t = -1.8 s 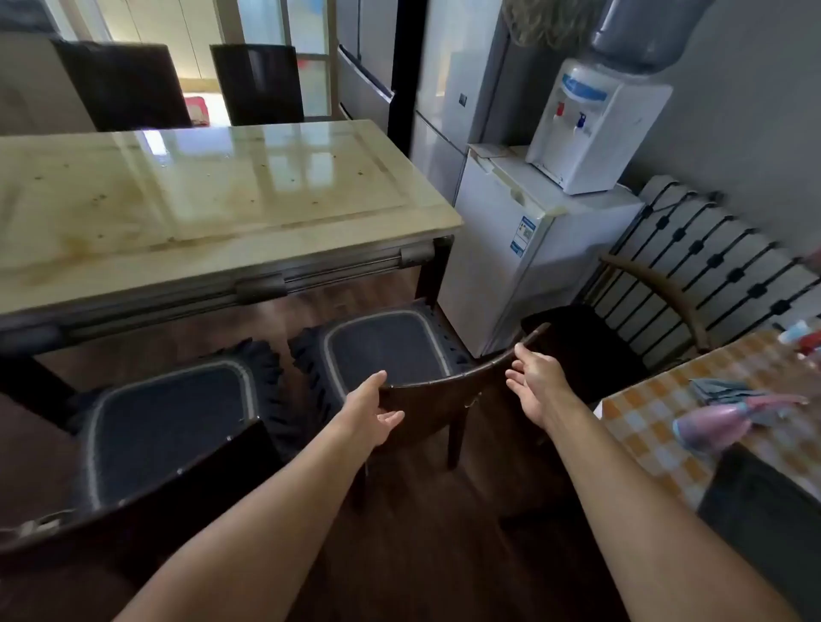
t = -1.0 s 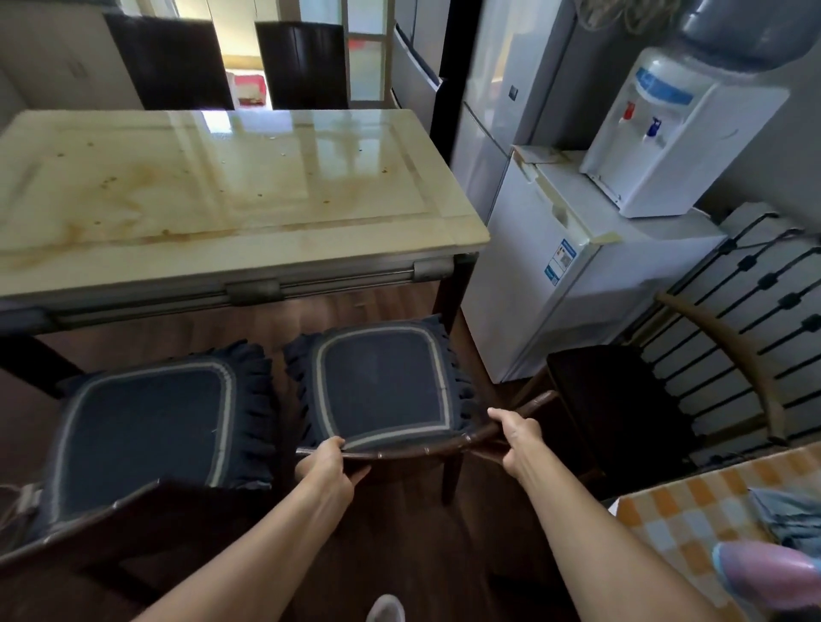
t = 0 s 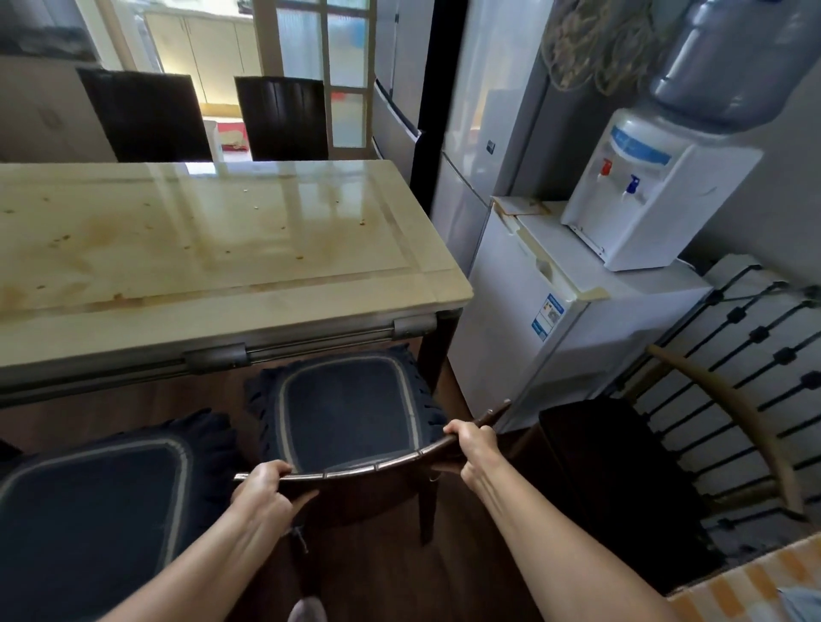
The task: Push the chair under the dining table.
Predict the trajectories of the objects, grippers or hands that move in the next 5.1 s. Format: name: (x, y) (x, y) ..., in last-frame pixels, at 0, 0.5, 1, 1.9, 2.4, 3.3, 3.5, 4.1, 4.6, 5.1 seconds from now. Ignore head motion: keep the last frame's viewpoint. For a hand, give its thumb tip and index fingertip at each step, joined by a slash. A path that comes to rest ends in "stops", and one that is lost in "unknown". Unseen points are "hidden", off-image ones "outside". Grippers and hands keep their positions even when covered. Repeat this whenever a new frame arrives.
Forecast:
dark wooden chair with blue cushion: (364, 451) (344, 394) (345, 368) (342, 352) stops
dark wooden chair with blue cushion: (96, 526) (96, 526) (96, 526) (96, 526) (96, 526) (96, 526) outside outside outside (24, 485)
left hand: (301, 469)/(292, 471) (287, 381)/(280, 380) (288, 337)/(281, 337) (287, 312)/(282, 311) (231, 290)/(233, 320) outside outside outside outside outside
right hand: (443, 432)/(455, 430) (410, 355)/(418, 354) (397, 317)/(405, 315) (385, 291)/(389, 294) (341, 290)/(363, 301) outside outside outside outside (17, 455)/(46, 447)

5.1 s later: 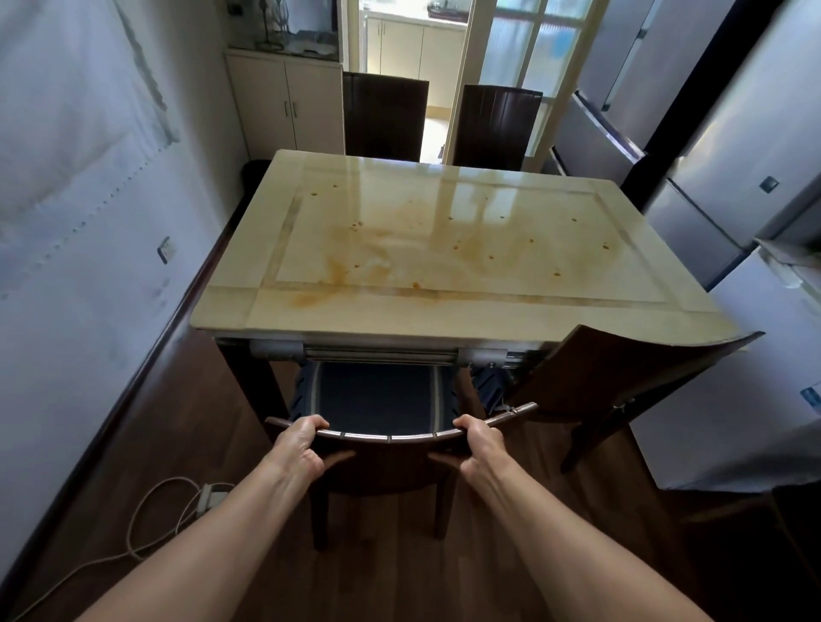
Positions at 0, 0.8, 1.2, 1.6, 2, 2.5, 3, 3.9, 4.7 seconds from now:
dark wooden chair with blue cushion: (382, 439) (385, 385) (386, 378) (386, 377) (351, 122) stops
left hand: (333, 429)/(328, 428) (341, 330)/(335, 327) (343, 322)/(337, 320) (341, 312)/(337, 315) (271, 304)/(281, 323) (66, 276)/(113, 289) (6, 174)/(53, 193) (151, 51)/(171, 70) (228, 33)/(241, 50)
right hand: (449, 425)/(455, 422) (433, 336)/(440, 336) (431, 330)/(438, 330) (432, 322)/(435, 324) (407, 316)/(413, 320) (238, 260)/(249, 275) (148, 177)/(154, 198) (202, 67)/(195, 73) (255, 45)/(259, 59)

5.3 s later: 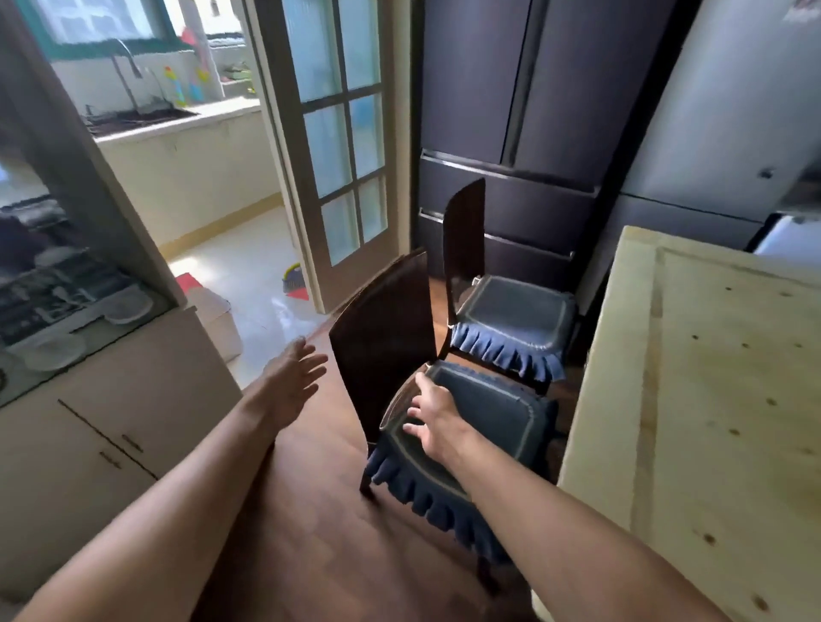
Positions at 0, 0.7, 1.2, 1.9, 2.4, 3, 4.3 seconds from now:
dark wooden chair with blue cushion: (430, 398) (430, 398) (422, 388) (436, 389) (476, 404) (527, 428) (546, 445)
left hand: (302, 339)/(318, 347) (374, 242)/(383, 253) (385, 264)/(382, 270) (386, 296)/(392, 286) (444, 308)/(452, 298) (525, 340)/(531, 328) (548, 361)/(555, 352)
right hand: (416, 372)/(416, 385) (414, 330)/(415, 349) (360, 345)/(353, 362) (351, 338)/(364, 339) (415, 360)/(419, 358) (501, 409)/(500, 395) (537, 430)/(534, 416)

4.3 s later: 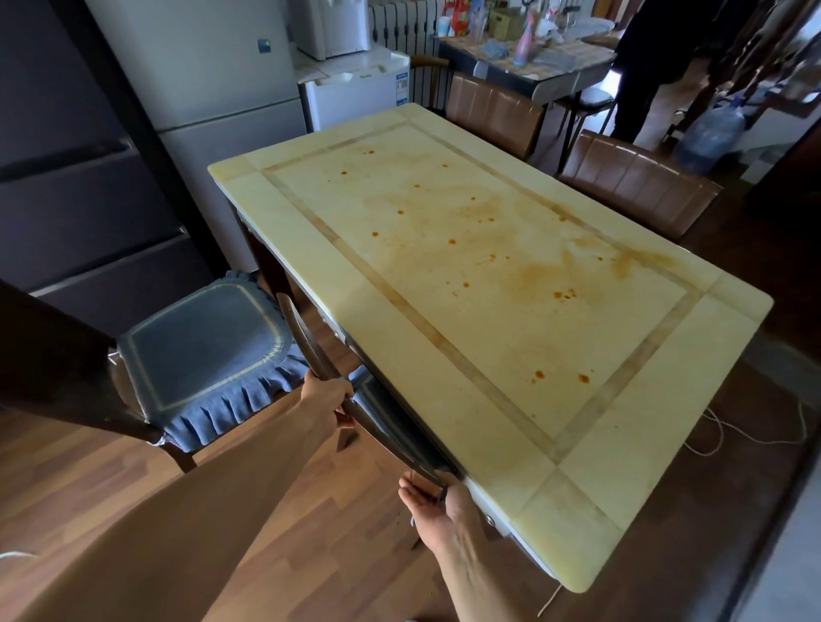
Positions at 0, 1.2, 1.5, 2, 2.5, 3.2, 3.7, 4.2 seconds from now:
dark wooden chair with blue cushion: (375, 417) (391, 413) stops
dark wooden chair with blue cushion: (154, 365) (154, 365) (154, 365) (154, 365) (154, 365) (133, 354) (154, 337) (211, 302)
left hand: (347, 397)/(338, 378) (163, 363)/(177, 376) outside outside outside outside outside (93, 238)/(93, 225)
right hand: (424, 473)/(413, 471) (351, 380)/(340, 382) (116, 403)/(109, 406) outside/(5, 385) outside outside unknown

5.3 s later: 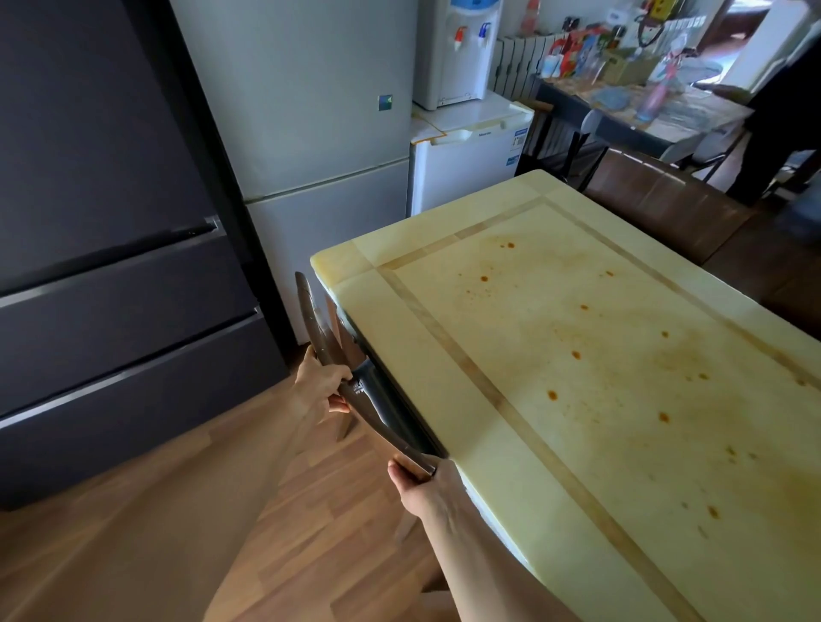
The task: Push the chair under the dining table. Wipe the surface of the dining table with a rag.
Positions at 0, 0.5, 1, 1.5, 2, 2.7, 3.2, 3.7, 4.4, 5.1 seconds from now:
dark wooden chair with blue cushion: (366, 404) (373, 407) (353, 390) (353, 390) hidden hidden hidden hidden hidden hidden
left hand: (349, 379)/(339, 351) (339, 363)/(314, 349) (567, 468)/(551, 442) outside outside unknown
right hand: (406, 463)/(399, 453) (421, 457)/(413, 461) (705, 555)/(665, 543) outside unknown

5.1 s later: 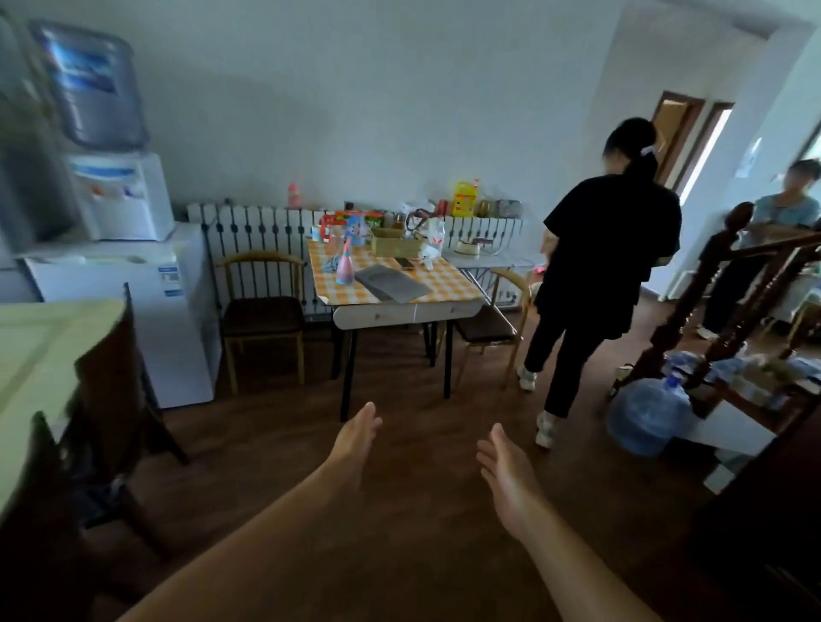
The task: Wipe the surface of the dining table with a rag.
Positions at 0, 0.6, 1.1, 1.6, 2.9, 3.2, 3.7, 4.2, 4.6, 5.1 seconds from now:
gray-blue rag: (330, 263) (330, 263) (330, 263) (330, 263) (331, 260) (321, 244) (259, 216) (125, 236) (29, 289) outside
left hand: (373, 404)/(372, 411) (336, 291)/(337, 300) (325, 243)/(324, 251) (313, 229)/(311, 236) (329, 257)/(329, 260) (317, 239)/(319, 239) (252, 212)/(255, 207) (126, 232)/(107, 221) (37, 278)/(7, 266) outside
right hand: (493, 427)/(488, 433) (402, 284)/(397, 297) (371, 239)/(364, 248) (352, 223)/(347, 232) (337, 250)/(332, 253) (329, 237)/(323, 237) (260, 207)/(252, 210) (121, 218)/(109, 223) (19, 260)/(8, 274) outside

